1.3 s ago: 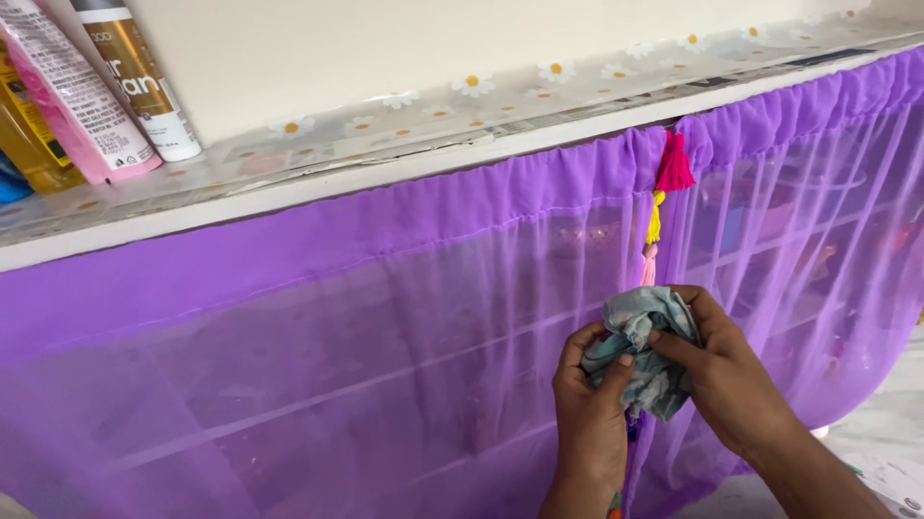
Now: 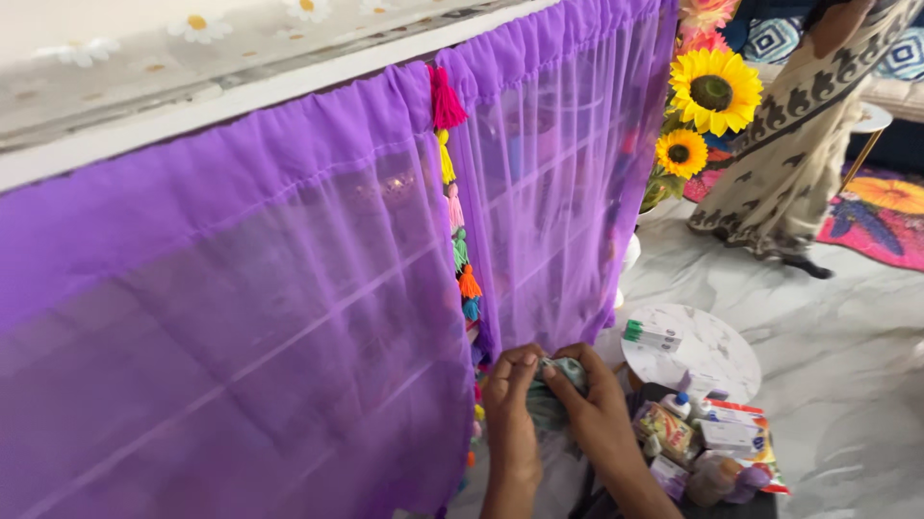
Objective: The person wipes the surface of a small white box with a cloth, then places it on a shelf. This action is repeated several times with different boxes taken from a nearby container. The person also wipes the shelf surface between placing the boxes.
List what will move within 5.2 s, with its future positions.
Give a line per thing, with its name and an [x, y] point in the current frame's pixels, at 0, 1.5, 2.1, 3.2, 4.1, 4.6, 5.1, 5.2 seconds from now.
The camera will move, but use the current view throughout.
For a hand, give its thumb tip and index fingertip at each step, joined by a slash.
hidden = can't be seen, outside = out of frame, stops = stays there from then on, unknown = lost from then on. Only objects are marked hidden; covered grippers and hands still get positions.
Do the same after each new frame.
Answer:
crumpled grey-blue cloth: [556, 389] [717, 354] [782, 374] [868, 318] [777, 395] [740, 404] [727, 401] [727, 400]
left hand: [530, 355]/[541, 352] [710, 341]/[690, 325] [755, 344]/[739, 341] [848, 313]/[836, 304] [729, 387]/[708, 382] [697, 381]/[673, 373] [689, 383]/[673, 377] [688, 381]/[673, 376]
right hand: [548, 370]/[552, 366] [721, 326]/[706, 323] [784, 339]/[764, 340] [855, 299]/[845, 301] [761, 387]/[751, 367] [729, 398]/[722, 365] [715, 396]/[715, 371] [715, 393]/[715, 369]

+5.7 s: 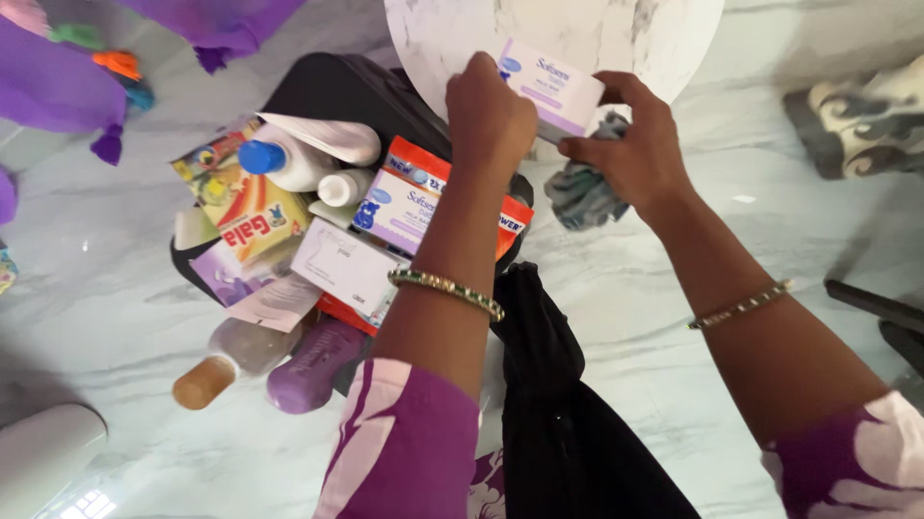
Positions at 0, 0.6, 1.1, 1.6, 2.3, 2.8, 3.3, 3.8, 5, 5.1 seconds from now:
crumpled grey-blue cloth: [589, 185] [646, 219] [787, 248] outside hidden hidden hidden hidden hidden hidden
white and lilac Softsens soap box: [549, 91] [577, 113] [663, 65] hidden hidden hidden hidden hidden hidden hidden
left hand: [511, 98]/[495, 79] [525, 118]/[501, 101] [573, 108]/[507, 67] unknown
right hand: [567, 153]/[592, 85] [613, 178]/[635, 83] [731, 184]/[752, 14] outside unknown

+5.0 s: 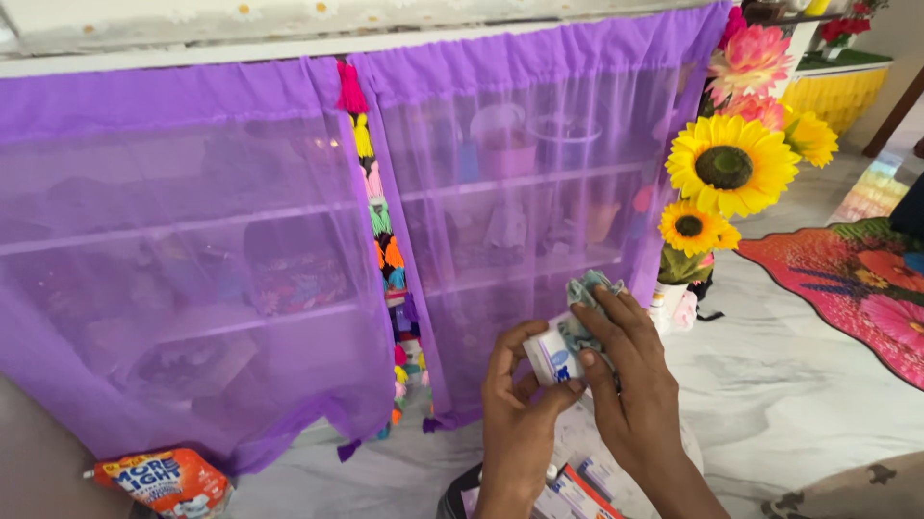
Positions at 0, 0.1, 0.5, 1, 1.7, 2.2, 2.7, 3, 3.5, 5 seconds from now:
crumpled grey-blue cloth: [589, 314] [584, 313] [525, 328] [532, 293] [551, 291] [536, 304] [513, 309] [488, 347] [527, 352] [506, 343]
white and lilac Softsens soap box: [566, 346] [559, 343] [541, 326] [509, 339] [517, 331] [488, 322] [474, 324] [471, 312] [473, 328] [477, 367]
left hand: [576, 385]/[547, 326] [573, 388]/[531, 313] [531, 375]/[516, 329] [522, 366]/[488, 330] [517, 359]/[486, 333] [478, 350]/[469, 332] [466, 349]/[460, 330] [455, 348]/[458, 330] [464, 353]/[445, 320] [491, 381]/[452, 342]
right hand: [589, 348]/[581, 306] [585, 338]/[576, 298] [519, 362]/[500, 332] [539, 316]/[520, 287] [562, 275]/[546, 265] [545, 296]/[535, 281] [501, 330]/[526, 276] [482, 390]/[488, 331] [540, 397]/[531, 352] [522, 382]/[504, 353]

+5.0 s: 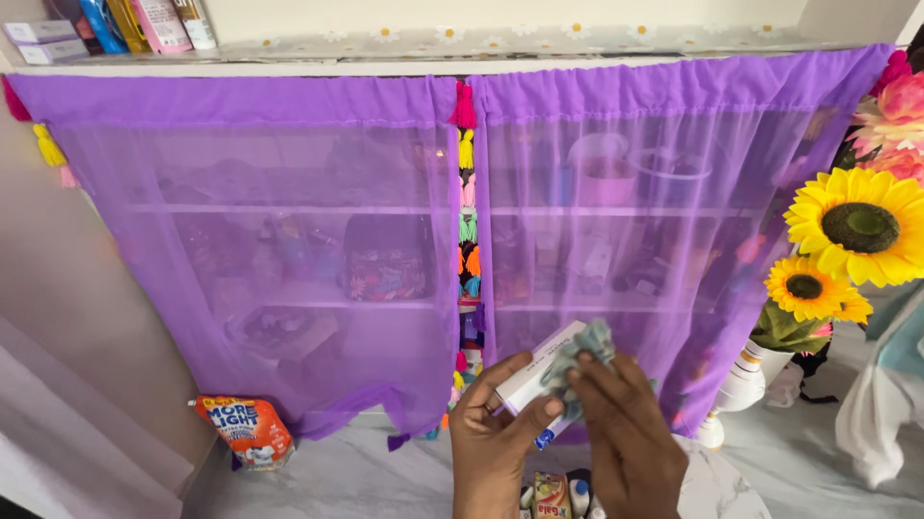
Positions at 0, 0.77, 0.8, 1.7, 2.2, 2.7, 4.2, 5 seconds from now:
crumpled grey-blue cloth: [580, 363] [534, 379] [538, 371] [610, 372] [560, 374] [511, 400] [565, 279] [618, 323]
white and lilac Softsens soap box: [547, 381] [565, 363] [565, 357] [536, 375] [534, 375] [541, 365] [530, 326] [576, 329]
left hand: [559, 396]/[526, 352] [555, 419]/[535, 364] [557, 416]/[536, 360] [561, 423]/[492, 325] [554, 419]/[512, 350] [531, 418]/[506, 348] [538, 348]/[527, 299] [579, 351]/[545, 298]
right hand: [589, 405]/[576, 372] [573, 412]/[538, 377] [576, 405]/[543, 370] [597, 376]/[610, 342] [561, 415]/[550, 375] [522, 442]/[504, 401] [560, 304]/[555, 271] [613, 328]/[613, 289]

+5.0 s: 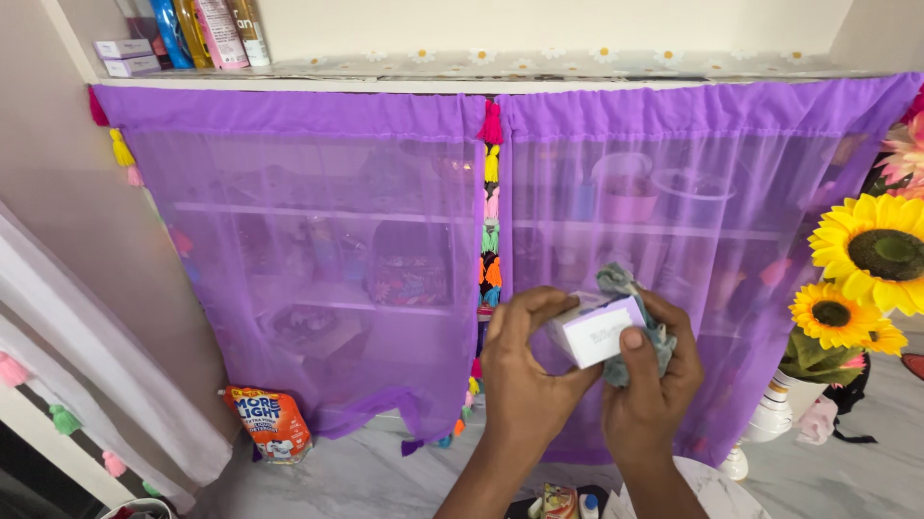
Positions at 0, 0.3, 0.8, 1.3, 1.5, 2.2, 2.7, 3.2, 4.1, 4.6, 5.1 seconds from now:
crumpled grey-blue cloth: [638, 326] [653, 309] [585, 314] [615, 309] [590, 321] [586, 333] [535, 378] [503, 388] [454, 395] [398, 337] [312, 298]
white and lilac Softsens soap box: [598, 329] [585, 317] [576, 314] [574, 327] [566, 322] [529, 316] [492, 329] [458, 346] [389, 374] [347, 331] [270, 296]
left hand: [600, 350]/[570, 298] [588, 341]/[579, 293] [565, 338]/[565, 291] [576, 337]/[571, 290] [569, 344]/[566, 288] [498, 316]/[494, 296] [461, 335]/[452, 312] [427, 354]/[416, 312] [329, 391]/[343, 350] [284, 345]/[297, 315] [227, 311]/[220, 280]
right hand: [633, 330]/[635, 294] [627, 321]/[645, 289] [571, 338]/[574, 296] [598, 339]/[607, 299] [573, 356]/[579, 312] [575, 334]/[600, 288] [515, 358]/[546, 318] [481, 375]/[522, 322] [425, 402]/[437, 351] [377, 348]/[391, 303] [292, 314]/[311, 263]

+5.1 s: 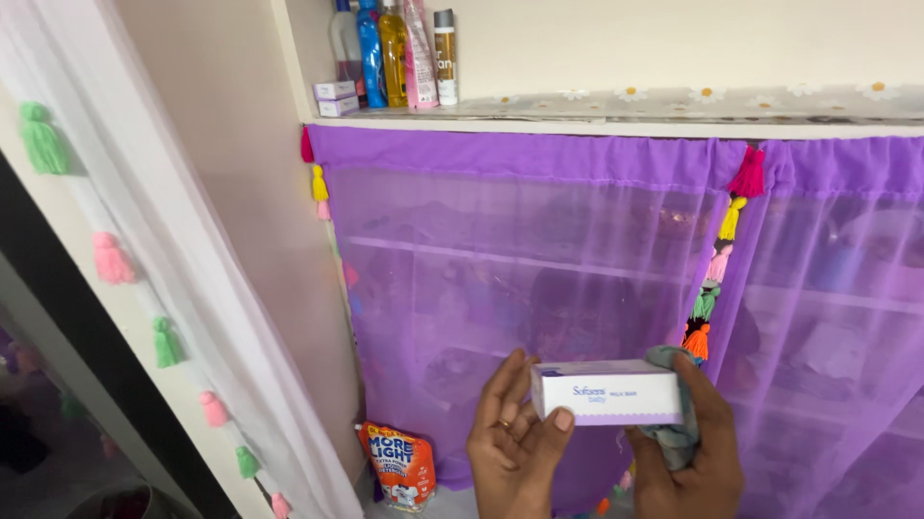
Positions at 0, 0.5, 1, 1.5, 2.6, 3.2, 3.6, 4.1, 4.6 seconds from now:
crumpled grey-blue cloth: [673, 407] [592, 341] [540, 246] [534, 164] [434, 96] [389, 76] [367, 90] [358, 99] [364, 116]
white and lilac Softsens soap box: [608, 394] [536, 328] [493, 235] [492, 158] [403, 94] [362, 78] [338, 81] stops
left hand: [568, 410]/[521, 357] [517, 355]/[485, 312] [482, 252]/[448, 228] [485, 169]/[451, 156] [399, 103]/[374, 90] [364, 82]/[337, 75] [343, 86]/[315, 80] [342, 96]/[323, 83] [338, 100]/[320, 80]
right hand: [630, 419]/[677, 362] [561, 352]/[580, 295] [518, 255]/[529, 210] [513, 174]/[519, 131] [420, 104]/[419, 80] [383, 85]/[384, 61] [354, 85]/[359, 69] [346, 90]/[348, 78] [352, 104]/[357, 94]

